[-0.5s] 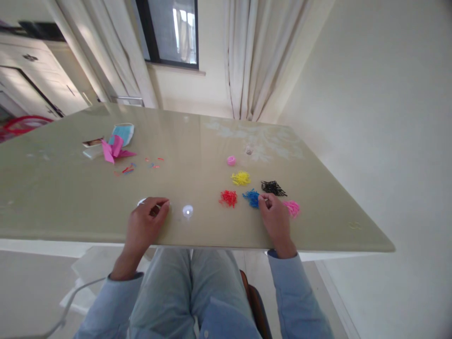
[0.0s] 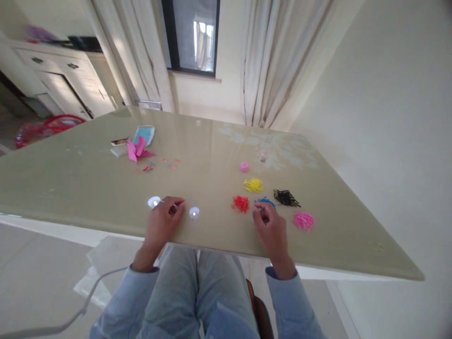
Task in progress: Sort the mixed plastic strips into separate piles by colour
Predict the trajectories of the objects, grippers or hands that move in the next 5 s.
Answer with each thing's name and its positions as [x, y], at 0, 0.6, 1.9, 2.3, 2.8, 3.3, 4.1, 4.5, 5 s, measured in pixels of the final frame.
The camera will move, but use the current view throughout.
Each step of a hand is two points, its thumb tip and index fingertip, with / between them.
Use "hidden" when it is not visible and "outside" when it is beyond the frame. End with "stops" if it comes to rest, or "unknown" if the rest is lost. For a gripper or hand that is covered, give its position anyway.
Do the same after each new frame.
blue plastic strip: [169, 166] [169, 166] hidden [183, 173] [246, 191] [278, 209] [278, 220] stops
left hand: [183, 203]/[184, 204] [165, 188]/[169, 190] [164, 166]/[168, 169] [183, 173]/[183, 174] [247, 193]/[247, 193] [276, 210]/[277, 211] [252, 189]/[254, 189] [190, 193]/[194, 192] [184, 195]/[190, 194]
right hand: [255, 208]/[253, 208] [218, 219]/[217, 219] [218, 219]/[218, 219] [217, 217]/[216, 219] [220, 218]/[219, 224] unknown

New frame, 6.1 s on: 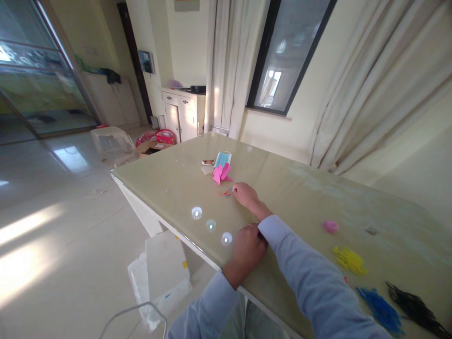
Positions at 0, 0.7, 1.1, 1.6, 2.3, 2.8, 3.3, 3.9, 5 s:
blue plastic strip: [232, 191] [260, 211] [353, 271] [416, 312] [398, 316] hidden hidden hidden hidden
blue plastic strip: [228, 195] [228, 195] [228, 195] [228, 195] [228, 195] [228, 195] [228, 195] hidden [308, 255]
left hand: [260, 237]/[263, 237] [262, 237]/[266, 239] [266, 239]/[267, 237] [270, 241]/[264, 236] [272, 241]/[265, 235] [269, 239]/[265, 235] [258, 226]/[258, 226] [226, 197]/[226, 196] [328, 264]/[305, 263]
right hand: [236, 189]/[233, 194] [262, 213]/[263, 221] [357, 277]/[354, 285] [420, 313]/[417, 323] [405, 317]/[395, 318] [364, 308]/[354, 305] [308, 283]/[301, 282] stops

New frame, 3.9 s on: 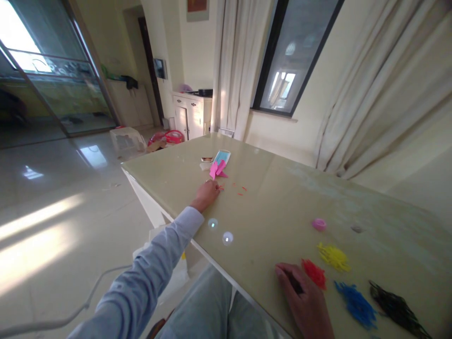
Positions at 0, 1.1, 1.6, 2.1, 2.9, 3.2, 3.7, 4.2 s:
blue plastic strip: hidden [276, 237] [355, 287] hidden hidden hidden hidden hidden
left hand: [218, 190]/[218, 190] [287, 243]/[272, 245] [352, 289]/[347, 296] [362, 296]/[355, 297] [254, 235]/[254, 239] [242, 237]/[244, 242] [238, 229]/[241, 233] [237, 228]/[240, 232]

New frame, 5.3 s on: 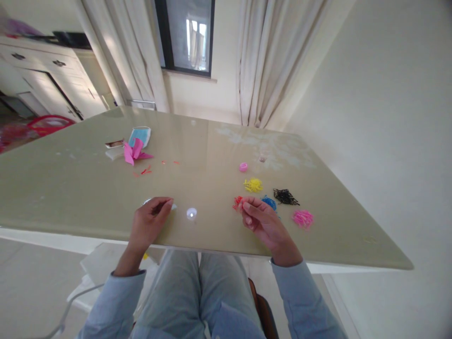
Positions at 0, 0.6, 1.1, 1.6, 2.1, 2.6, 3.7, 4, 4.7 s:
long red plastic strip: [145, 170] [145, 170] [145, 170] [145, 170] [145, 170] [144, 169] [219, 187] [242, 191] [241, 198]
left hand: [172, 202]/[172, 202] [174, 202]/[173, 203] [173, 202]/[174, 203] [166, 196]/[168, 197] [138, 178]/[139, 171] [139, 172]/[144, 174] [219, 191]/[216, 193] [239, 191]/[238, 195] [238, 193]/[241, 196]
right hand: [244, 205]/[242, 205] [246, 201]/[246, 202] [250, 210]/[251, 208] [229, 221]/[227, 221] unknown

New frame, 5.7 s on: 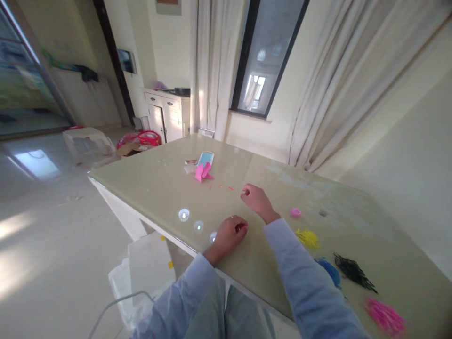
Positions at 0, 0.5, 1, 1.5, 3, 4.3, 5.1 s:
short red plastic strip: [230, 188] [231, 189] [239, 195] [290, 235] hidden hidden hidden
left hand: [245, 227]/[248, 229] [244, 225]/[249, 226] [244, 223]/[247, 224] [245, 224]/[246, 226] [240, 218]/[239, 219] [215, 196]/[220, 192] [209, 187]/[213, 187]
right hand: [244, 195]/[242, 192] [228, 190]/[231, 187] [239, 196]/[239, 202] [294, 240]/[293, 237] [277, 272]/[272, 272] stops

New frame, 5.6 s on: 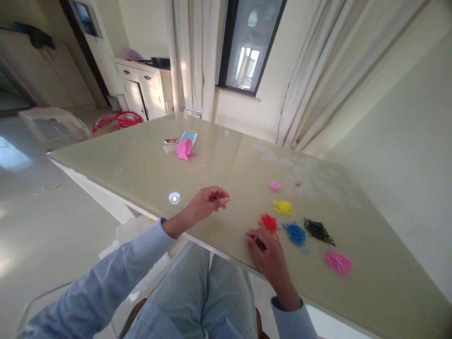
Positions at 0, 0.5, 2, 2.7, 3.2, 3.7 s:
thin red plastic strip: [226, 201] [256, 218] hidden hidden hidden hidden
left hand: [227, 199]/[227, 197] [256, 216]/[251, 213] [227, 220]/[227, 224] [222, 215]/[225, 219] [221, 214]/[227, 212] [221, 212]/[225, 211]
right hand: [250, 237]/[247, 237] [251, 238]/[247, 237] [242, 215]/[240, 215] [203, 166]/[203, 165] stops

